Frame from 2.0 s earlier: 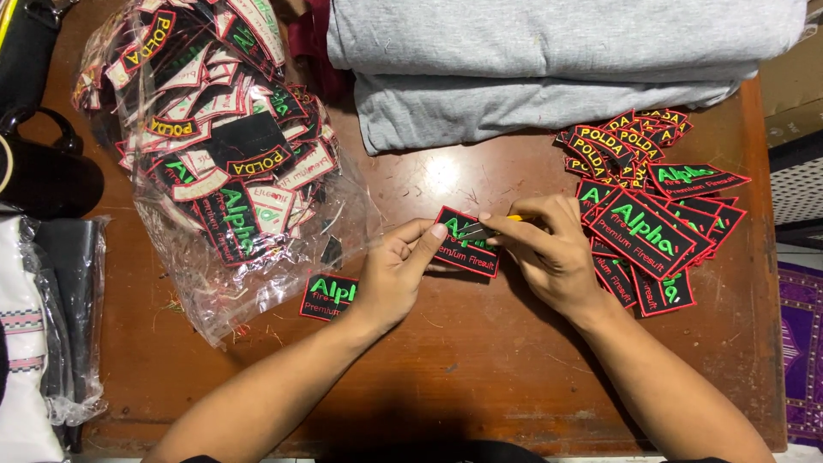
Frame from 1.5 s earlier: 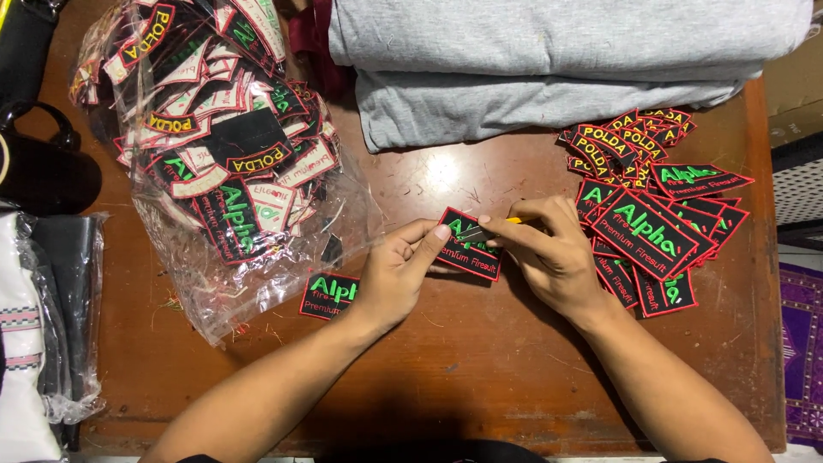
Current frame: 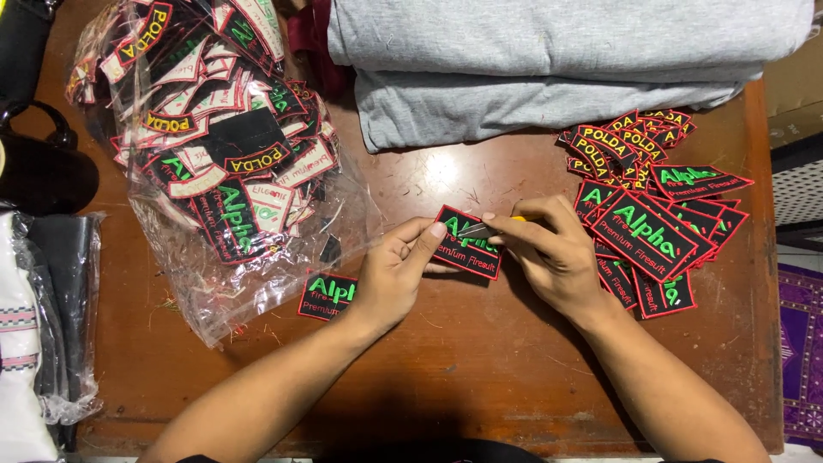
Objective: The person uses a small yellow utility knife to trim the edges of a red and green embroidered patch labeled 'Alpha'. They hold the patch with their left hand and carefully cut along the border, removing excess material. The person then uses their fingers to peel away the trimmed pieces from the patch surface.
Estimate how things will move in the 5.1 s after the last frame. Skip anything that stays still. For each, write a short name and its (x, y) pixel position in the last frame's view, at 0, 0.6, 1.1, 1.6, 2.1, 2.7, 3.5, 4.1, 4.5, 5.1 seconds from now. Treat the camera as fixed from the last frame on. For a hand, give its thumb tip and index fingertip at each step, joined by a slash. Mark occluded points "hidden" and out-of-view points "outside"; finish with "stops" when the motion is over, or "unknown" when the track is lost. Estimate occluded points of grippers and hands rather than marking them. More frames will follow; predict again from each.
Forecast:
black Alpha patch with red border: (468, 242) (471, 247) (472, 257) (471, 263) (472, 266) (472, 274) (479, 245) (464, 211) (475, 219) (473, 224)
small yellow-handled cutter: (503, 223) (513, 223) (506, 229) (501, 233) (498, 229) (497, 237) (520, 213) (500, 222) (505, 228) (500, 232)
left hand: (442, 228)/(461, 226) (446, 231)/(460, 234) (447, 237)/(462, 247) (446, 237)/(463, 249) (448, 238)/(463, 247) (449, 241)/(466, 250) (444, 230)/(452, 221) (451, 225)/(453, 220) (454, 233)/(460, 231) (456, 238)/(462, 240)
right hand: (494, 233)/(489, 222) (508, 227)/(492, 223) (507, 231)/(489, 232) (498, 237)/(487, 234) (492, 241)/(485, 232) (494, 242)/(486, 242) (511, 223)/(515, 198) (490, 231)/(483, 210) (494, 246)/(487, 221) (493, 251)/(481, 230)

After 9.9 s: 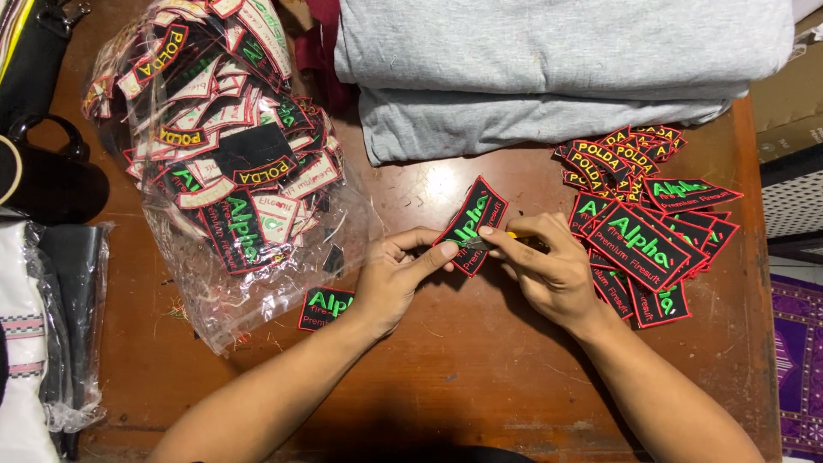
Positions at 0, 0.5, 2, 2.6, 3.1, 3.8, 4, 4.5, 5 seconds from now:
small yellow-handled cutter: (502, 237) (503, 237) (501, 234) (508, 233) (496, 235) (497, 236) (496, 237) (496, 238) (509, 221)
right hand: (492, 254)/(483, 234) (495, 254)/(484, 236) (503, 239)/(481, 232) (504, 238)/(485, 229) (500, 248)/(480, 232) (496, 249)/(481, 236) (496, 249)/(481, 236) (495, 249)/(481, 236) (510, 229)/(506, 202)

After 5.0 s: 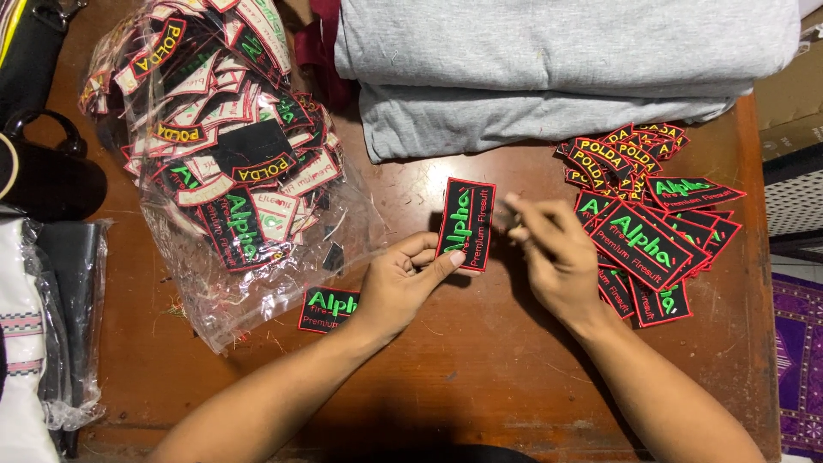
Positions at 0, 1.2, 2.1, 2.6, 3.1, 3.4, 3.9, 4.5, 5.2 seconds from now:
black Alpha patch with red border: (467, 225) (473, 239) (469, 243) (468, 244) (469, 245) (468, 244) (478, 233) (477, 235) (489, 232)
small yellow-handled cutter: (512, 221) (540, 259) (537, 265) (536, 266) (537, 267) (537, 267) (546, 259) (543, 259) (546, 242)
left hand: (460, 255)/(465, 243) (457, 269)/(464, 247) (442, 264)/(462, 246) (451, 256)/(461, 247) (448, 263)/(462, 247) (450, 262)/(463, 248) (442, 267)/(458, 238) (444, 241)/(463, 248) (462, 253)/(471, 249)
right hand: (513, 229)/(510, 202) (499, 244)/(498, 248) (492, 251)/(489, 253) (492, 252)/(491, 254) (491, 253)/(488, 254) (489, 253)/(486, 253) (501, 243)/(495, 243) (498, 243)/(492, 243) (512, 227)/(516, 219)

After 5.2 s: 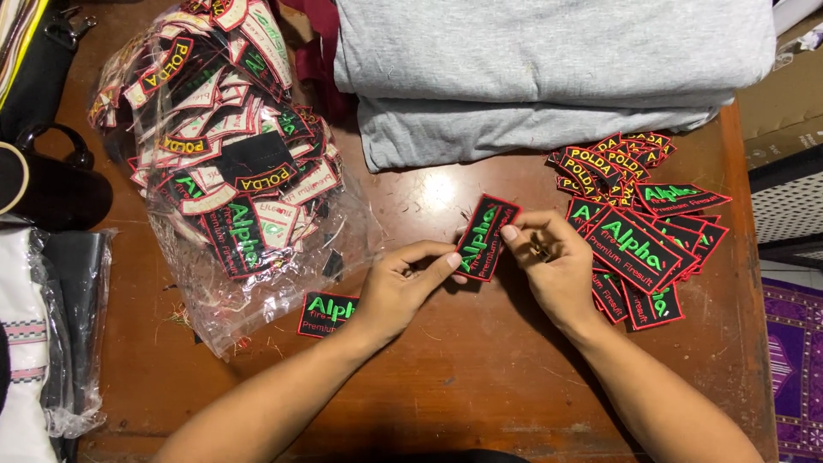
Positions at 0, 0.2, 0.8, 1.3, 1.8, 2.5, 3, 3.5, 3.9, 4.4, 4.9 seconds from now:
black Alpha patch with red border: (485, 238) (469, 223) (458, 215) (465, 220) (464, 221) (430, 214) (439, 222) (441, 222) (444, 229) stops
small yellow-handled cutter: (540, 247) (540, 221) (494, 238) (491, 244) (499, 240) (497, 243) (503, 236) (502, 240) stops
left hand: (458, 258)/(467, 254) (447, 247)/(455, 240) (435, 244)/(438, 232) (439, 244)/(442, 232) (440, 243)/(445, 233) (440, 247)/(431, 206) (441, 259)/(428, 219) (448, 258)/(440, 226) (454, 263)/(447, 220) (452, 265)/(447, 223) (453, 266)/(452, 226)
right hand: (507, 232)/(510, 225) (535, 226)/(531, 193) (488, 253)/(489, 226) (485, 253)/(480, 232) (491, 252)/(483, 231) (492, 258)/(484, 235) (501, 247)/(493, 230) (498, 249)/(491, 233) (498, 263)/(488, 238) stops

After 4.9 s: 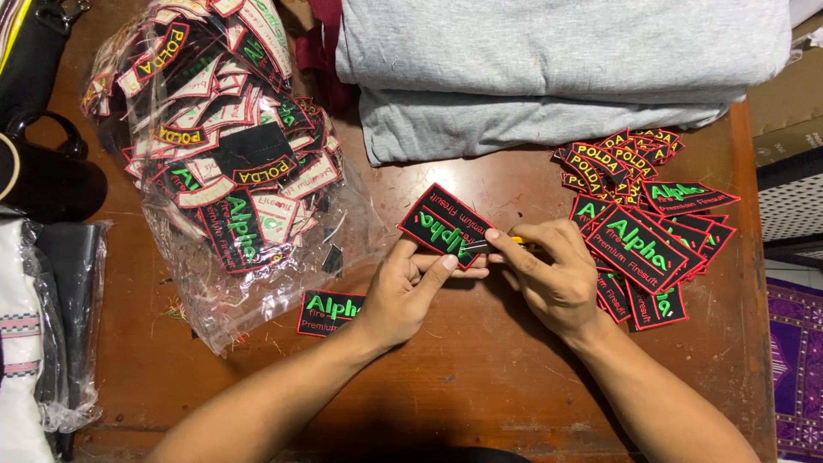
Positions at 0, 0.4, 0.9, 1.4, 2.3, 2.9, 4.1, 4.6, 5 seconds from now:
black Alpha patch with red border: (445, 226) (446, 227) (446, 227) (444, 220) (436, 205) (427, 224) (426, 245) (426, 244) (419, 240)
small yellow-handled cutter: (504, 242) (505, 243) (504, 242) (511, 236) (513, 232) (492, 244) (494, 243) (488, 248) (477, 257)
left hand: (454, 262)/(453, 220) (454, 263)/(452, 218) (454, 261)/(453, 219) (448, 258)/(449, 223) (436, 244)/(442, 226) (451, 252)/(441, 226) (463, 253)/(466, 238) (459, 252)/(464, 239) (447, 246)/(447, 237)
right hand: (499, 262)/(491, 234) (504, 264)/(493, 237) (503, 264)/(492, 238) (505, 251)/(502, 229) (500, 243)/(509, 211) (487, 252)/(482, 227) (491, 251)/(486, 228) (491, 254)/(481, 234) (484, 263)/(473, 247)

